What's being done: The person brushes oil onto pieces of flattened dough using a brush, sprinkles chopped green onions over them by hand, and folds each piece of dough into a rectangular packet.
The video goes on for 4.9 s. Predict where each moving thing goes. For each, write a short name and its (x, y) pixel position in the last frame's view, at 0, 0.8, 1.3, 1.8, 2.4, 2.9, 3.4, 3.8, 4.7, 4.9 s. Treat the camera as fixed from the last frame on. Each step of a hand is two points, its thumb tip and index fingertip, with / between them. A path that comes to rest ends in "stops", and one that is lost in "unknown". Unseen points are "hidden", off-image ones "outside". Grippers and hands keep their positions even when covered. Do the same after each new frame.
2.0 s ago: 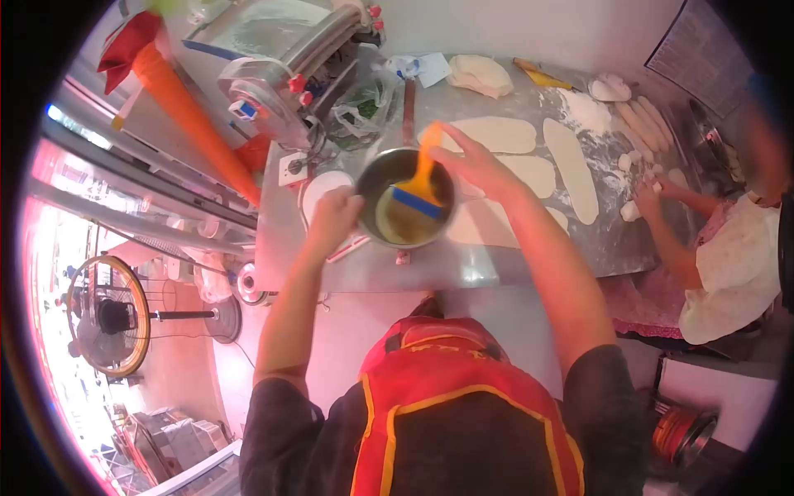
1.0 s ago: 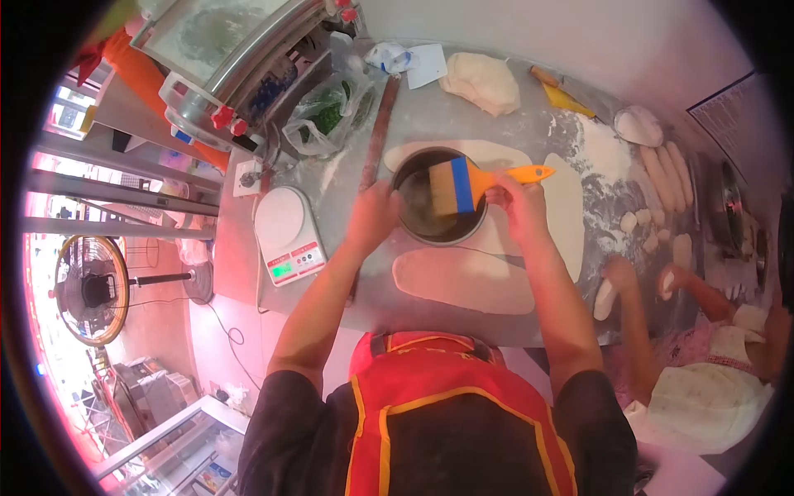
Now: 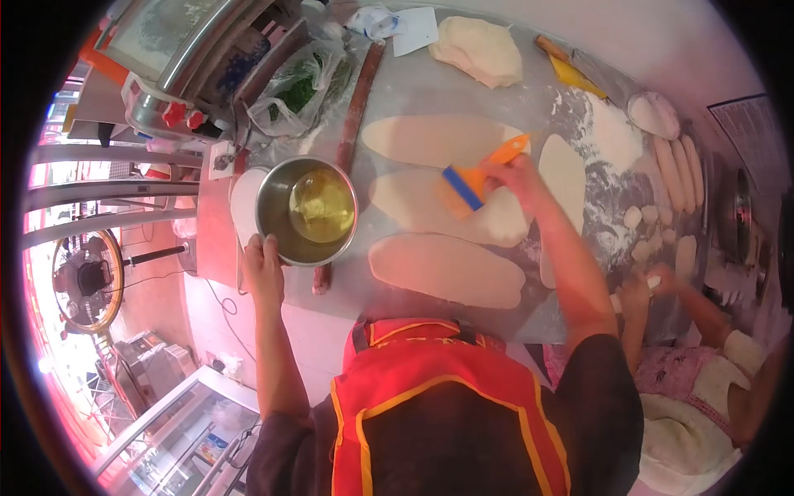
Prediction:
metal pot of oil: (306, 212) (284, 232) (251, 240) (253, 247) (271, 240) (237, 280) (231, 285) (225, 279) (215, 281) (217, 283)
orange brush with blue band: (479, 177) (539, 302) (428, 274) (416, 200) (560, 240) (422, 173) (509, 145) (501, 115) (424, 124) (359, 129)
left hand: (269, 235)/(274, 250) (250, 242)/(254, 257) (220, 248)/(225, 260) (225, 260)/(230, 271) (251, 267)/(254, 263) (225, 298)/(230, 296) (217, 301)/(225, 304) (219, 306)/(224, 307) (204, 305)/(211, 316) (204, 308)/(211, 318)
right hand: (491, 164)/(488, 161) (538, 299)/(539, 295) (421, 282)/(427, 274) (412, 209)/(415, 204) (543, 222)/(540, 224) (428, 171)/(431, 168) (517, 147)/(521, 156) (503, 114)/(507, 108) (417, 127)/(419, 126) (352, 133)/(361, 132)

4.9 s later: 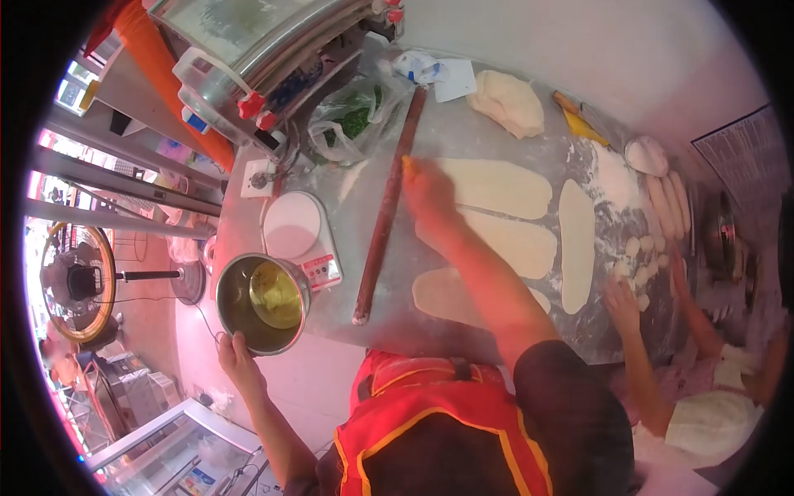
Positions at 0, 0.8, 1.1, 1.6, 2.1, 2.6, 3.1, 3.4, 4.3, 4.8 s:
metal pot of oil: (263, 304) (349, 244) (379, 240) (385, 246) (346, 269) (240, 272) (225, 247) stops
orange brush with blue band: (409, 166) (603, 274) (604, 213) (595, 258) (580, 273) (257, 246) (231, 221) stops
left hand: (236, 332)/(243, 344) (298, 262)/(301, 282) (326, 254)/(329, 274) (333, 264)/(338, 280) (303, 295)/(306, 302) (218, 298)/(225, 306) (215, 276)/(216, 275) (236, 294)/(238, 296) (366, 250)/(351, 228) (403, 243)/(396, 216)
right hand: (415, 168)/(420, 168) (612, 268)/(610, 270) (607, 222)/(607, 215) (602, 257)/(601, 256) (589, 270)/(586, 264) (236, 253)/(238, 253) (367, 193)/(365, 180) (473, 109)/(469, 104) (432, 72)/(430, 73) (513, 164)/(511, 163)

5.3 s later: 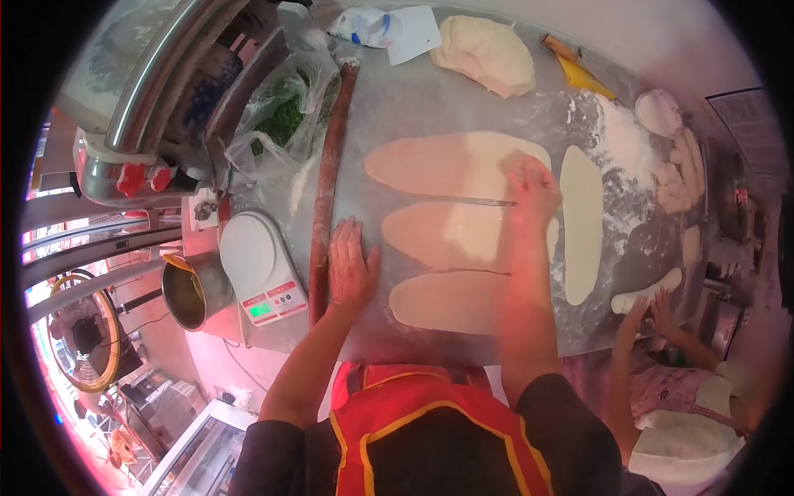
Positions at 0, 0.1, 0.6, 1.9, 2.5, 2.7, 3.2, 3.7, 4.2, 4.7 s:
right hand: (525, 163)/(524, 158) (530, 164)/(526, 159) (554, 200)/(551, 195) (524, 307)/(525, 299) (525, 318)/(523, 308) (553, 287)/(550, 276) (544, 204)/(538, 193) (525, 164)/(518, 152) (458, 161)/(444, 142) (370, 35)/(377, 35)

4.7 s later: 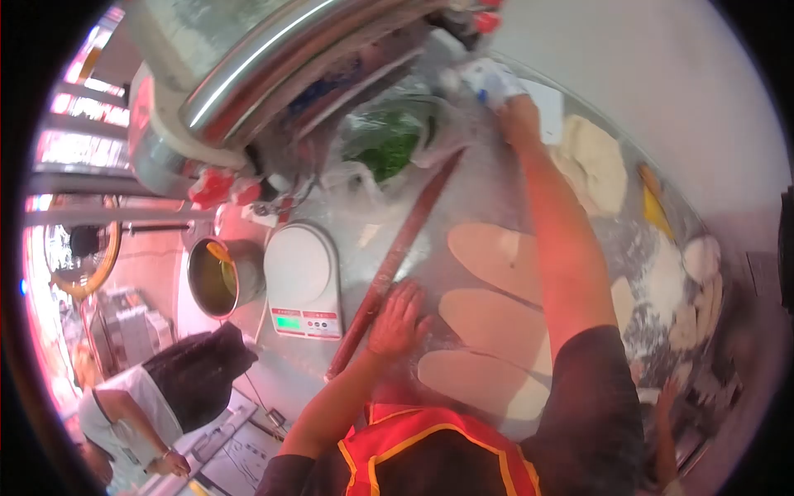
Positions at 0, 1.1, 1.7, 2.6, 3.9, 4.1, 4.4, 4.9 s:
left hand: (428, 317)/(420, 290) (435, 322)/(436, 299) (433, 320)/(434, 298) (427, 316)/(425, 292) (555, 367)/(569, 324) (499, 308)/(532, 298) (418, 303)/(413, 278) (424, 322)/(416, 291)
right hand: (500, 100)/(504, 101) (630, 341)/(628, 336) (625, 359)/(622, 353) (608, 240)/(601, 233) (579, 334)/(556, 295) (487, 333)/(504, 301) (483, 268)/(488, 243) (389, 144)/(396, 132)

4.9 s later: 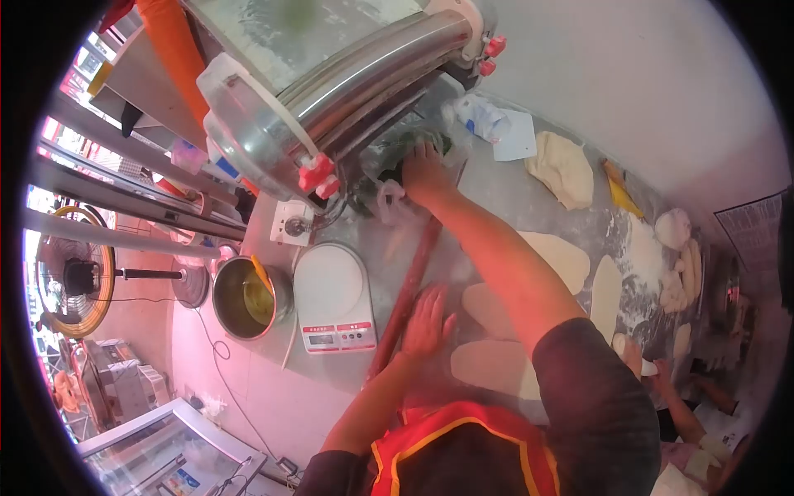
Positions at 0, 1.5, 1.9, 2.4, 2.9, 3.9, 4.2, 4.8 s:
handful of chopped green onions: hidden hidden (527, 255) (609, 287) (572, 272) (535, 303) (535, 316) (513, 373)
right hand: (405, 168)/(409, 158) (402, 172)/(403, 165) (538, 243)/(529, 242) (611, 294)/(616, 290) (577, 274)/(580, 271) (535, 308)/(540, 298) (540, 325)/(544, 315) (519, 379)/(520, 365)

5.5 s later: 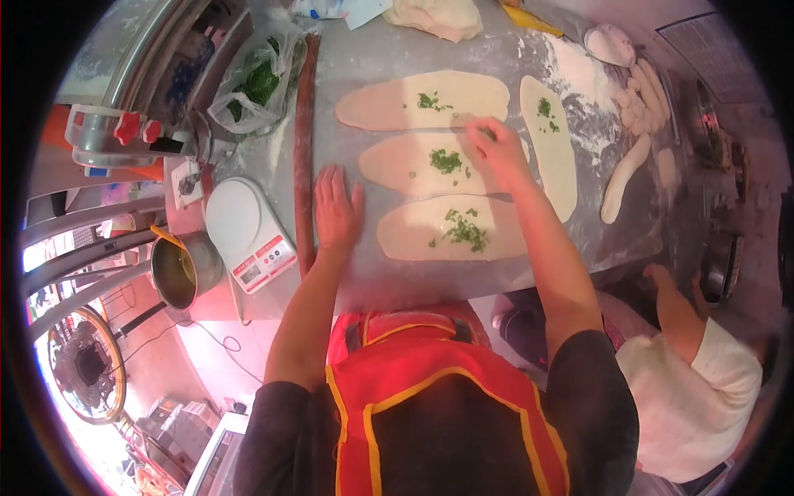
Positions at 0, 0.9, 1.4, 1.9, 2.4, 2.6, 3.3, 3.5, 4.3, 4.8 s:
right hand: (470, 134)/(467, 132) (399, 67)/(397, 65) (302, 36)/(290, 59) (486, 149)/(483, 141) (453, 192)/(461, 161) (421, 200)/(428, 166) (385, 129)/(401, 97) (378, 138)/(385, 103) (462, 189)/(471, 157) (483, 231)/(494, 194)

